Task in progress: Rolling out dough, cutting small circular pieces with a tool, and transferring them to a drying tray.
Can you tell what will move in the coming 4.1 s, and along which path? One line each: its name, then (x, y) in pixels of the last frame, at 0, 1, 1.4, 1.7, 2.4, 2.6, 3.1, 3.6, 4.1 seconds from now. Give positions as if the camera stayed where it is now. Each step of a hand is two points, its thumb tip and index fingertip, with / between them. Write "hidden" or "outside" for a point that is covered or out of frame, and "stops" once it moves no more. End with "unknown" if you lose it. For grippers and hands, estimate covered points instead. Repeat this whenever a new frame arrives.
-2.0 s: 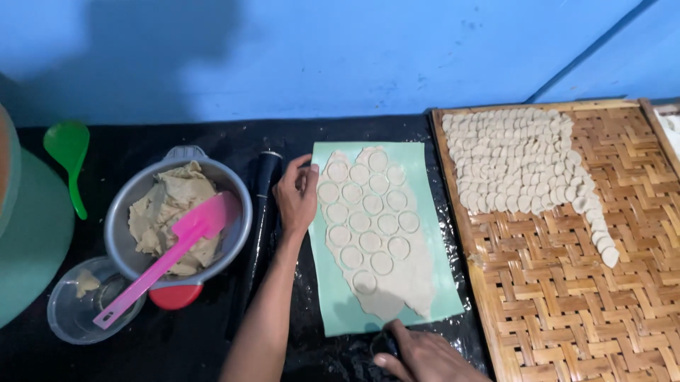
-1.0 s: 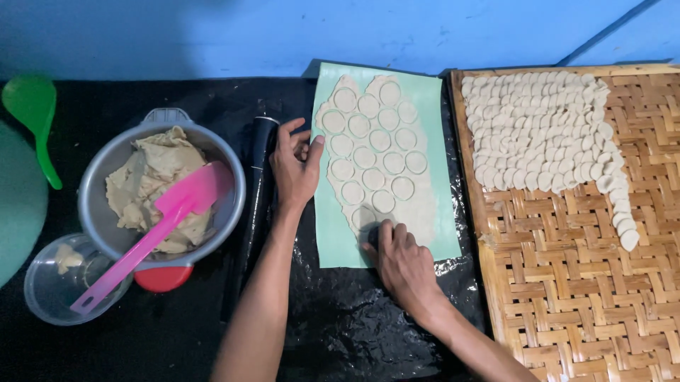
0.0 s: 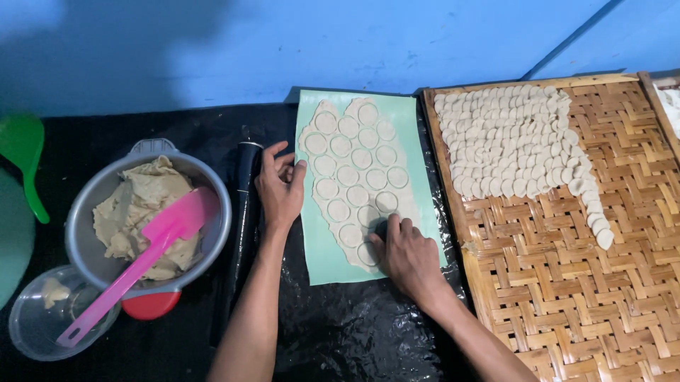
black round dough cutter: (382, 230) (403, 216) (402, 212) (450, 211) (405, 240) (402, 240) (450, 196) (455, 157) (473, 152)
green plastic mat: (367, 188) (367, 188) (365, 183) (365, 180) (365, 181) (364, 182) (367, 192) (363, 211) (371, 204)
rolled dough sheet: (358, 183) (358, 183) (358, 183) (358, 183) (358, 183) (358, 183) (358, 183) (359, 208) (366, 202)
small dough circle: (316, 143) (316, 143) (316, 143) (316, 143) (316, 143) (316, 143) (316, 143) (306, 178) (314, 170)
small dough circle: (368, 114) (368, 114) (368, 114) (368, 114) (368, 114) (368, 114) (368, 114) (348, 139) (356, 132)
small dough circle: (386, 131) (386, 131) (386, 131) (386, 131) (386, 131) (386, 131) (386, 131) (367, 151) (374, 146)
small dough circle: (368, 138) (368, 138) (368, 138) (368, 138) (368, 138) (368, 138) (368, 138) (354, 161) (360, 155)
small dough circle: (348, 126) (348, 126) (348, 126) (348, 126) (348, 126) (348, 126) (348, 126) (332, 155) (340, 147)
small dough circle: (325, 122) (325, 122) (325, 122) (325, 122) (325, 122) (325, 122) (325, 122) (309, 156) (318, 147)
small dough circle: (386, 155) (386, 155) (386, 155) (386, 155) (386, 155) (386, 155) (386, 155) (375, 174) (379, 168)
left hand: (302, 164)/(286, 145) (296, 169)/(286, 144) (296, 172)/(286, 145) (297, 170)/(286, 144) (295, 172)/(287, 145) (293, 172)/(285, 146) (302, 175)/(288, 152) (309, 219)/(299, 193) (301, 212)/(307, 195)
right hand: (372, 237)/(396, 228) (394, 223)/(415, 210) (391, 216)/(415, 207) (437, 213)/(459, 204) (393, 244)/(418, 238) (394, 248)/(417, 233) (443, 198)/(465, 181) (434, 165)/(468, 145) (88, 307)/(106, 287)

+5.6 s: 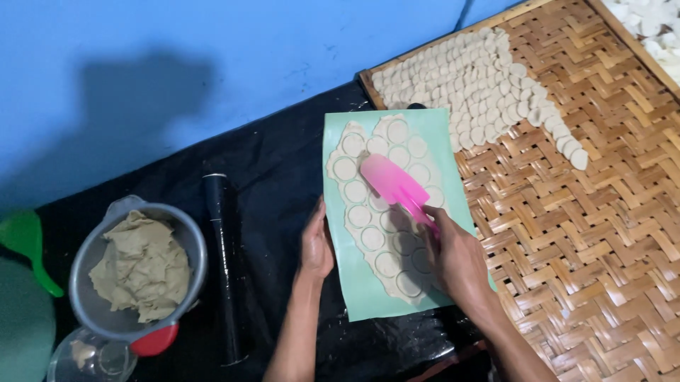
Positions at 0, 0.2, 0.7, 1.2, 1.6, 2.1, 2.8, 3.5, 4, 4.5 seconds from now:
green plastic mat: (399, 210) (405, 210) (408, 214) (405, 215) (414, 220) (425, 238) stops
pink spatula: (415, 209) (413, 208) (412, 211) (401, 210) (510, 200) (553, 188) (498, 212) (481, 215) (474, 207) (539, 205)
rolled dough sheet: (389, 208) (390, 207) (393, 210) (393, 211) (409, 216) (417, 232) stops
small dough circle: (345, 169) (347, 168) (350, 171) (345, 166) (480, 136) (535, 124) (523, 111) (523, 111) (523, 111) hidden
small dough circle: (397, 131) (400, 131) (403, 135) (400, 134) (426, 136) (440, 157) (442, 158) (438, 160) (436, 151) (528, 142)
small dough circle: (416, 147) (419, 147) (423, 150) (420, 150) (448, 153) (458, 175) (462, 175) hidden hidden (455, 174)
small dough circle: (399, 157) (401, 157) (404, 160) (402, 160) (424, 163) (438, 182) (440, 181) (438, 183) stops
small dough circle: (377, 146) (380, 146) (383, 149) (381, 150) (402, 152) (418, 167) (421, 167) (418, 169) stops
small dough circle: (354, 144) (356, 144) (359, 147) (357, 146) (377, 147) (398, 160) (399, 160) (397, 162) stops
small dough circle: (419, 174) (421, 174) (424, 177) (422, 178) (443, 185) (452, 203) stops
left hand: (321, 203)/(336, 187) (324, 205)/(336, 189) (329, 207)/(343, 189) (328, 206)/(342, 191) (339, 205)/(357, 194) (352, 208)/(368, 205) (353, 209)/(368, 198) (354, 209)/(369, 197) (354, 211)/(370, 198) (351, 212)/(364, 199)
right hand: (421, 227)/(427, 208) (416, 225)/(422, 207) (417, 223)/(421, 208) (408, 223)/(407, 217) (514, 214)/(512, 208) (558, 186)/(567, 186) (505, 222)/(512, 206) (489, 224)/(495, 212) (481, 220)/(478, 214) (537, 209)/(548, 203)

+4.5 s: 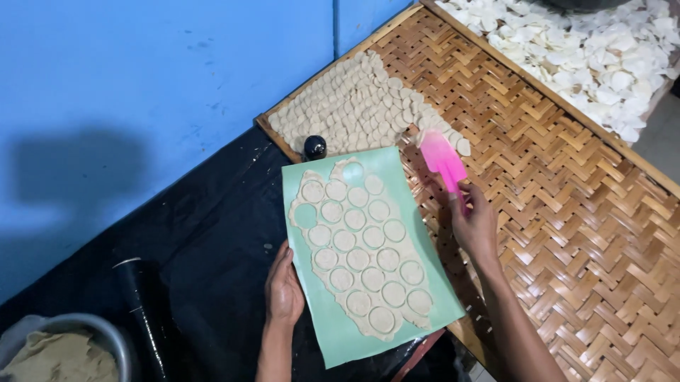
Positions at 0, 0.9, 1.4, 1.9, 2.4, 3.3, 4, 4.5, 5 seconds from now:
pink spatula: (455, 189) (486, 174) (434, 226) (427, 221) (430, 216) (483, 178) (428, 231) (418, 235) (446, 216)
rolled dough sheet: (359, 247) (361, 249) (361, 253) (365, 256) (367, 255) stops
small dough circle: (374, 185) (376, 188) (370, 191) (373, 192) (381, 175) (441, 137) stops
small dough circle: (358, 196) (359, 200) (355, 204) (358, 206) (360, 204) (361, 204) (362, 203) (363, 204) (401, 169)
small dough circle: (312, 191) (314, 196) (311, 204) (313, 205) (314, 205) stops
right hand: (451, 196)/(459, 187) (490, 186)/(495, 166) (439, 236)/(441, 219) (434, 231)/(434, 216) (437, 226)/(432, 221) (483, 188)/(489, 171) (432, 242)/(435, 224) (424, 244)/(428, 232) (447, 231)/(448, 215)

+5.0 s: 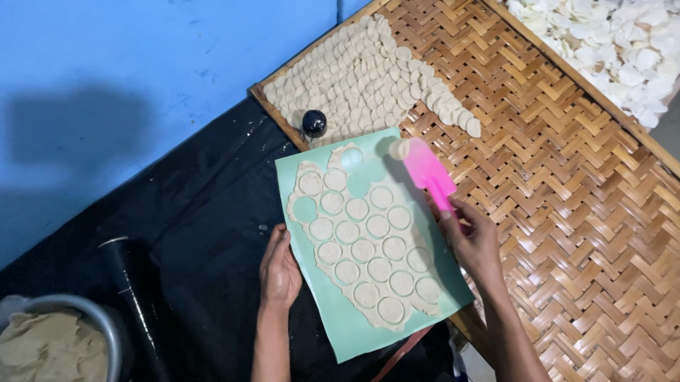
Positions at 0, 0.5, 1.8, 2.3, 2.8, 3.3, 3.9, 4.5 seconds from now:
pink spatula: (443, 202) (489, 175) (401, 214) (396, 211) (390, 213) (442, 193) (497, 184) (399, 211)
small dough circle: (399, 150) (455, 119) (453, 126) (453, 126) (453, 126) hidden hidden hidden
small dough circle: (335, 179) (336, 179) (333, 180) (335, 183) (334, 181) (403, 144) (462, 132) (463, 134)
right hand: (443, 217)/(445, 201) (486, 183)/(496, 171) (408, 230)/(406, 208) (403, 225)/(405, 207) (401, 229)/(399, 213) (444, 206)/(445, 194) (494, 188)/(505, 179) (417, 226)/(411, 205)

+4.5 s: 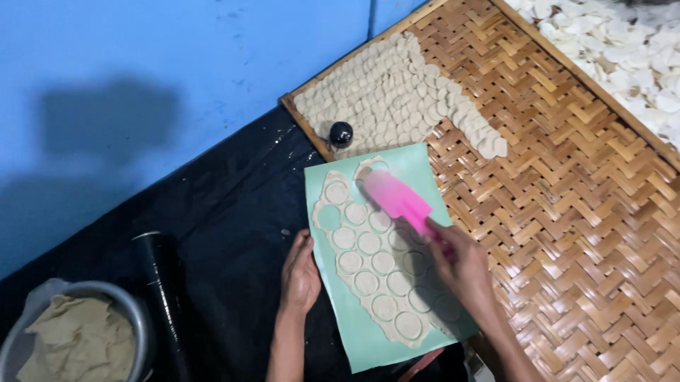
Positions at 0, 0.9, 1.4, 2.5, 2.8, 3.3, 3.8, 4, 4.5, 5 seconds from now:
pink spatula: (419, 224) (407, 234) (413, 220) (420, 234) (415, 220) (400, 214) (420, 209) (431, 207) (448, 212) (469, 214)
small dough circle: (336, 192) (338, 194) (340, 194) (339, 195) (339, 195) (339, 197) (374, 164) (389, 159) (409, 167) (414, 163)
right hand: (437, 239)/(432, 218) (416, 251)/(414, 228) (421, 240)/(419, 214) (427, 250)/(427, 233) (421, 233)/(421, 215) (407, 225)/(406, 209) (425, 226)/(422, 211) (437, 224)/(437, 208) (449, 225)/(452, 213) (470, 227)/(477, 207)

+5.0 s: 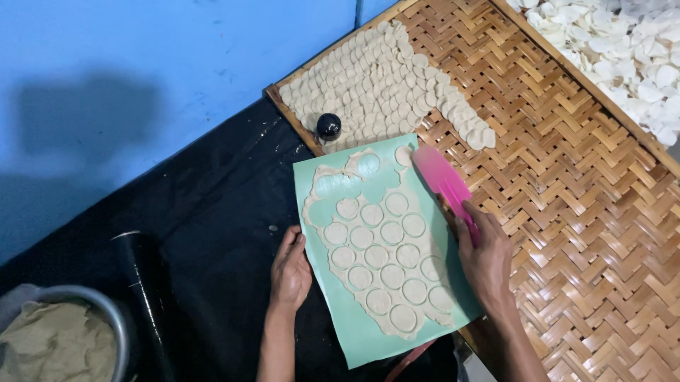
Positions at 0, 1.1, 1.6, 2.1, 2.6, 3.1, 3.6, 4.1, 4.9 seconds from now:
pink spatula: (459, 208) (446, 207) (454, 198) (449, 206) (458, 185) (474, 156) (451, 213) (464, 233) (450, 229)
small dough circle: (404, 156) (401, 162) (404, 158) (402, 159) (427, 131) (436, 109) stops
right hand: (460, 220)/(467, 201) (458, 232)/(456, 210) (463, 218)/(459, 196) (453, 217)/(460, 207) (460, 200)/(456, 196) (474, 163)/(484, 156) (458, 227)/(463, 210) (473, 247)/(478, 233) (461, 248)/(457, 237)

